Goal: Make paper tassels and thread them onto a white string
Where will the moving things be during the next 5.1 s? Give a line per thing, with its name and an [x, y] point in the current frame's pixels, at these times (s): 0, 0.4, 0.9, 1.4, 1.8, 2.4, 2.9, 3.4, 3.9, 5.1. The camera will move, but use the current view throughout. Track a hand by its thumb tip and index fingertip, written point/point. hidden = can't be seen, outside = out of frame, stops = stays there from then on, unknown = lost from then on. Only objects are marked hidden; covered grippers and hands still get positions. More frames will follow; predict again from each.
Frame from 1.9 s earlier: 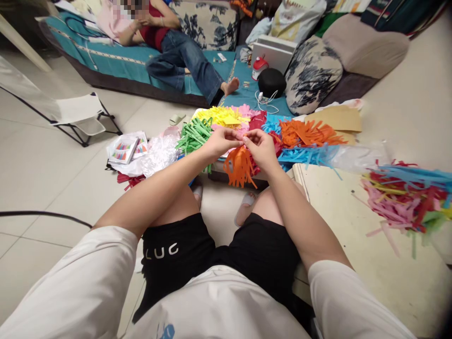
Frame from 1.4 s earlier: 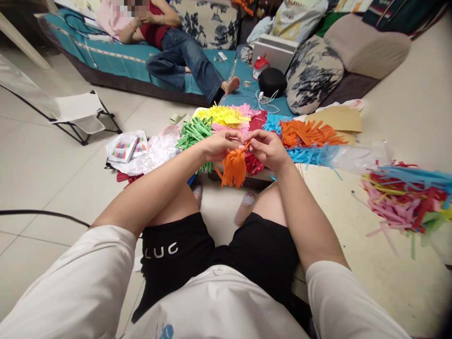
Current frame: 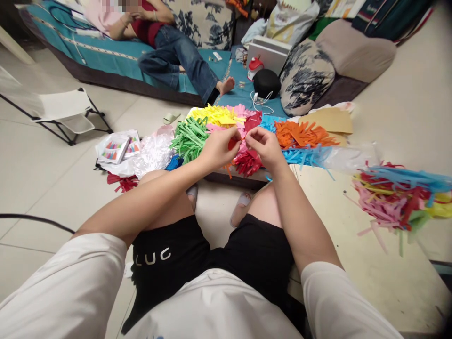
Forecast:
orange paper tassel: [232, 151] [228, 169] [233, 161] [220, 162] [225, 171] [224, 173] [224, 175] [224, 171] [224, 172] [236, 162]
left hand: [238, 145]/[238, 145] [241, 145]/[237, 144] [249, 144]/[238, 144] [235, 145]/[229, 149] [236, 159]/[233, 159] [236, 164]/[228, 164] [235, 169]/[232, 167] [235, 161]/[230, 164] [240, 161]/[231, 165] [247, 154]/[234, 149]
right hand: [245, 136]/[247, 141] [237, 140]/[243, 138] [243, 139]/[237, 140] [246, 142]/[242, 146] [242, 158]/[247, 161] [233, 164]/[245, 166] [234, 165]/[245, 166] [237, 162]/[241, 160] [237, 160]/[241, 156] [245, 155]/[251, 149]

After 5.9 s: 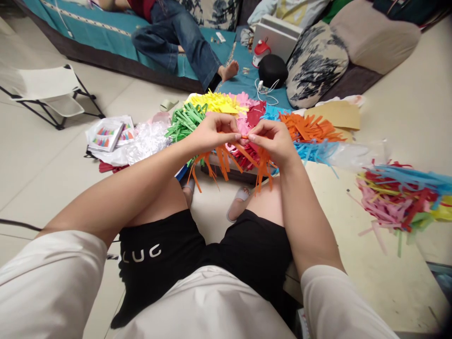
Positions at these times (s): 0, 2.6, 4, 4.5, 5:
orange paper tassel: [239, 153] [224, 162] hidden [232, 166] [232, 165]
left hand: [248, 140]/[234, 138] [240, 161]/[234, 152] unknown
right hand: [242, 139]/[253, 138] [239, 150]/[248, 152] unknown

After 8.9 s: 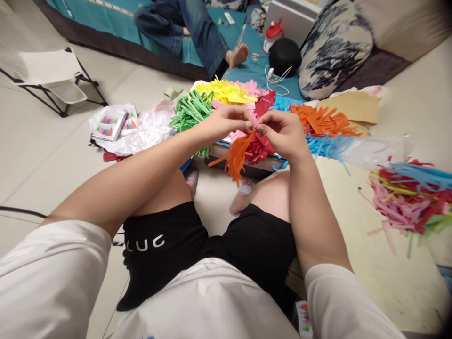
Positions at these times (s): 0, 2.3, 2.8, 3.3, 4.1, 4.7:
orange paper tassel: [238, 153] [235, 162] [236, 166] [239, 166] [227, 157] [226, 157]
left hand: [251, 128]/[249, 125] [252, 135]/[249, 138] [256, 142]/[251, 142] [255, 139]/[253, 134] [251, 130]/[243, 136] [254, 129]/[247, 125]

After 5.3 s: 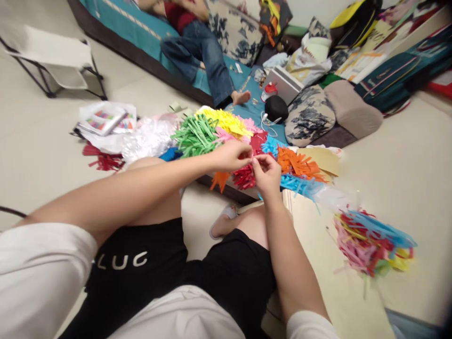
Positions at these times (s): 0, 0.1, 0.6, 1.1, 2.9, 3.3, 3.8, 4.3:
orange paper tassel: [221, 178] [225, 180] [229, 176] [227, 182] [383, 224] [383, 224] [383, 224] hidden
left hand: [248, 160]/[245, 161] [248, 160]/[244, 161] [247, 162]/[240, 165] [247, 164]/[239, 167] [230, 185]/[233, 184] [230, 182]/[227, 178] [222, 154]/[209, 152] [201, 110]/[199, 111]
right hand: [251, 155]/[254, 160] [252, 155]/[256, 159] [256, 154]/[260, 159] [255, 157]/[259, 161] [326, 185]/[314, 181] [251, 146]/[250, 154] [248, 162]/[256, 162] [248, 156]/[253, 164]

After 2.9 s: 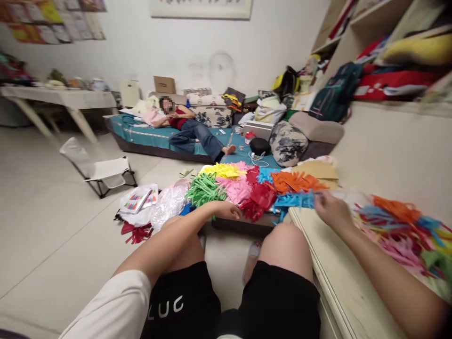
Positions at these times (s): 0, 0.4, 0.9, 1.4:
left hand: [237, 219]/[241, 219] [235, 216]/[234, 214] [221, 197]/[213, 198] [201, 173]/[199, 174]
right hand: [312, 193]/[303, 194] [244, 184]/[246, 189] [247, 196]/[251, 194] [244, 192]/[249, 196]

